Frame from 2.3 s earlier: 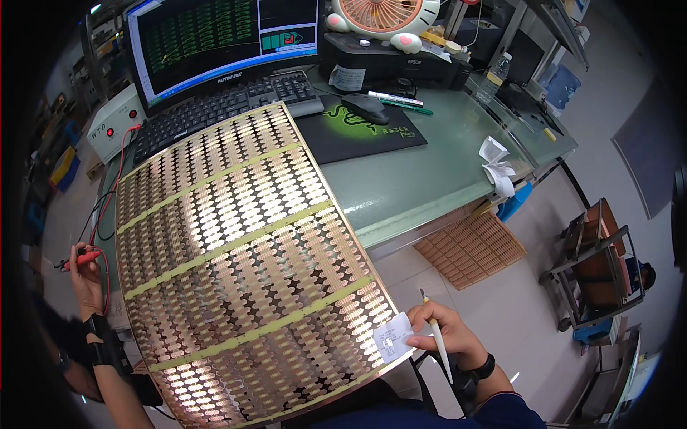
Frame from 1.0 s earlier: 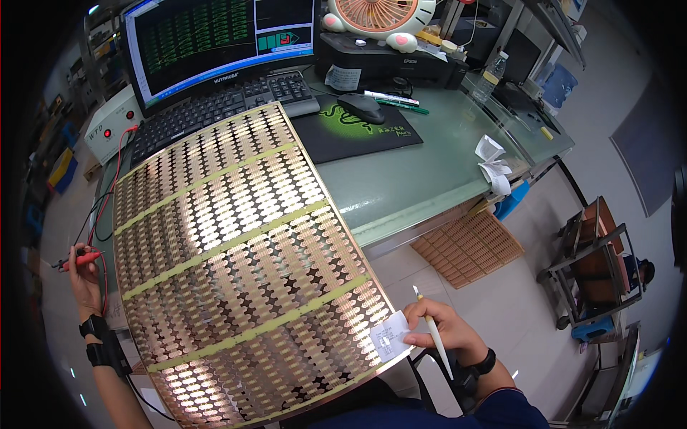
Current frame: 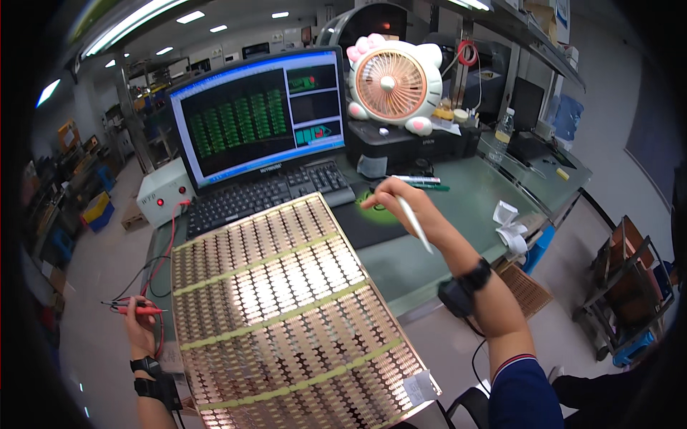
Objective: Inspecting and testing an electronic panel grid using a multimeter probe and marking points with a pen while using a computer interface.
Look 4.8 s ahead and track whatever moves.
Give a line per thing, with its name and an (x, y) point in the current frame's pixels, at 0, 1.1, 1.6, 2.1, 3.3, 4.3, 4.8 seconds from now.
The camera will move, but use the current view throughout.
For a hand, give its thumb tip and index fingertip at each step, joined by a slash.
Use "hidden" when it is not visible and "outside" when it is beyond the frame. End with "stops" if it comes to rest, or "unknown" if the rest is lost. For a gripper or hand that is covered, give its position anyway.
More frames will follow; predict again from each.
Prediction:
white pen-shaped tool: (413, 222) (338, 204) (345, 191) (344, 177) (346, 186) (344, 192) (348, 195)
right hand: (378, 195)/(379, 199) (328, 196)/(333, 200) (334, 179)/(336, 179) (339, 169)/(341, 166) (338, 176)/(341, 166) (339, 182)/(343, 167) (342, 184)/(348, 170)

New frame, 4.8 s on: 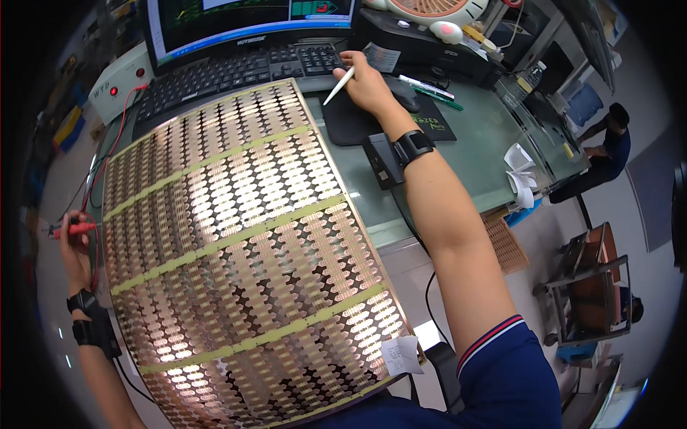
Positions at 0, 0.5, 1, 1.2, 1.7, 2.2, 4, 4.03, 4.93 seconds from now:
white pen-shaped tool: (339, 85) (342, 82) (342, 84) (342, 80) (341, 73) (325, 65) (366, 72) stops
right hand: (334, 70)/(345, 56) (336, 69)/(346, 55) (336, 70)/(345, 57) (336, 66)/(345, 52) (332, 53)/(329, 54) (319, 45)/(319, 47) (360, 58)/(362, 63) stops

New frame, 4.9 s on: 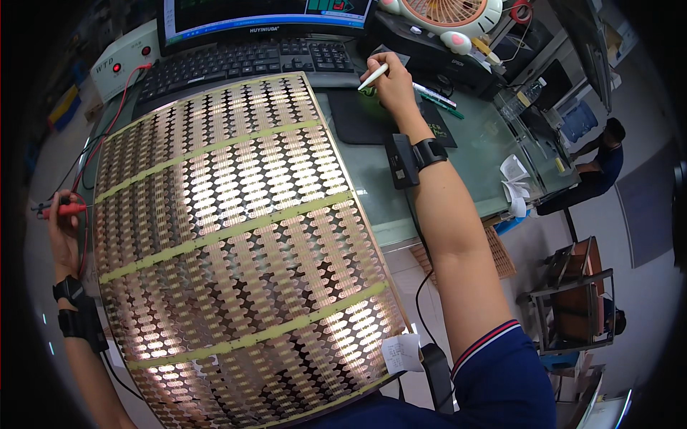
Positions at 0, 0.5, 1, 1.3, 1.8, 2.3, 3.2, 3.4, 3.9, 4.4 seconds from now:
white pen-shaped tool: (374, 75) (374, 77) (372, 77) (372, 76) (386, 73) (334, 69) (330, 68) (337, 62) (343, 70) (296, 89)

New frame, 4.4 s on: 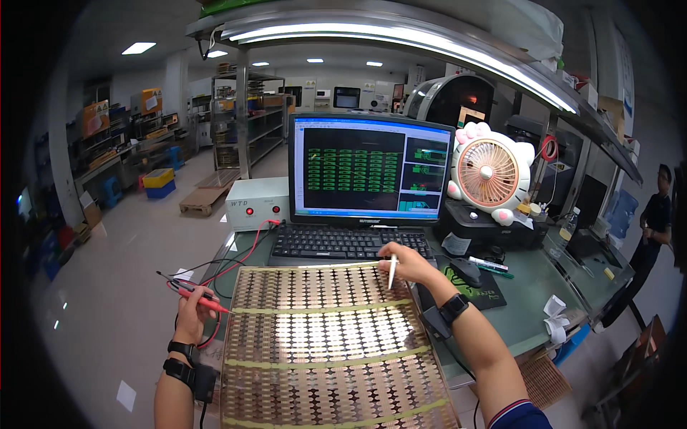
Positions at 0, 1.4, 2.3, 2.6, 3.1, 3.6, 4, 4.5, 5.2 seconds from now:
red test probe: (203, 301) (202, 300) (185, 294) (185, 294) (189, 293) (198, 298) (204, 300) stops
grey test probe: (188, 289) (186, 287) (173, 283) (174, 283) (177, 283) (184, 285) (188, 286) stops
white pen-shaped tool: (392, 270) (448, 278) (487, 428) outside outside (489, 382) (357, 294) (348, 287) (346, 282)
left hand: (198, 285)/(208, 293) (200, 285)/(209, 291) (182, 279)/(191, 283) (182, 278)/(191, 283) (184, 278)/(193, 283) (195, 282)/(206, 288) (203, 285)/(212, 292) stops
right hand: (381, 263)/(383, 255) (437, 256)/(434, 261) outside/(466, 422) outside outside (461, 377)/(463, 371) (355, 278)/(347, 269) (340, 276)/(342, 264) (339, 274)/(342, 261)

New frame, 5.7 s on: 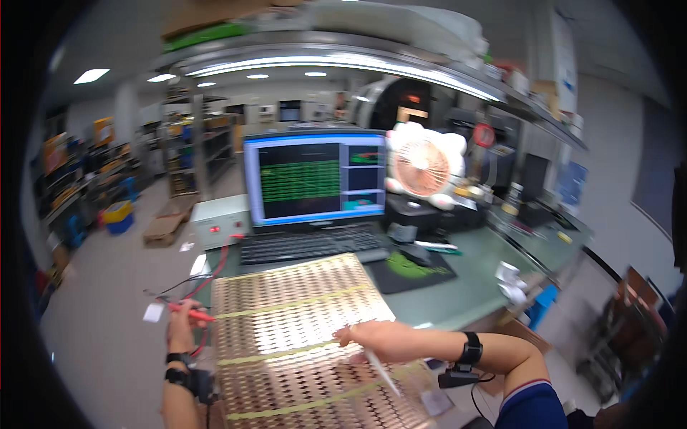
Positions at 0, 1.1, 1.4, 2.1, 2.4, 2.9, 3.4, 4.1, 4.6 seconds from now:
copper circuit panel: (306, 343) (309, 344) (310, 348) (312, 360) (438, 275) (413, 341) (415, 359) (375, 386) (366, 391)
red test probe: (191, 313) (184, 310) (177, 310) (157, 328) (203, 353) (198, 366) (181, 321) (223, 398) outside
grey test probe: (177, 306) (172, 303) (160, 305) (140, 324) (181, 338) (179, 342) (174, 310) (201, 378) outside
white pen-shaped tool: (380, 370) outside outside outside (530, 410) (541, 392) (530, 412) outside outside
left hand: (190, 304)/(196, 308) (183, 298)/(187, 302) (170, 297)/(179, 300) (149, 314)/(160, 318) (193, 334)/(204, 341) (191, 343)/(199, 346) (171, 297)/(177, 294) (203, 373)/(214, 373) outside
right hand: (353, 356)/(341, 338) (398, 425)/(384, 412) outside/(394, 414) (461, 415)/(460, 406) (510, 390)/(507, 386) (514, 384)/(497, 380) (505, 403)/(485, 402) outside outside

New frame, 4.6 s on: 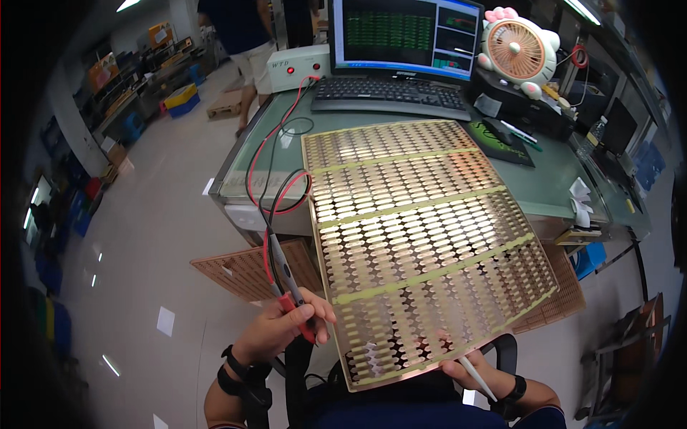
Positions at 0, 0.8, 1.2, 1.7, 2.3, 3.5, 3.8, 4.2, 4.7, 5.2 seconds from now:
red test probe: (297, 319) (300, 322) (302, 322) (289, 318) (343, 301) (297, 304) (299, 306) (301, 307) stops
grey test probe: (287, 277) (293, 289) (296, 290) (282, 282) (372, 254) (419, 299) stops
white pen-shaped tool: (477, 378) (484, 377) (500, 376) (519, 374) (452, 310) (430, 327) (430, 328) (427, 325) stops
left hand: (307, 307)/(320, 313) (312, 316)/(324, 325) (316, 318)/(329, 327) (303, 313)/(313, 321) (369, 311)/(364, 334) (325, 317)/(315, 304) (326, 317)/(316, 305) (329, 320)/(319, 309) stops

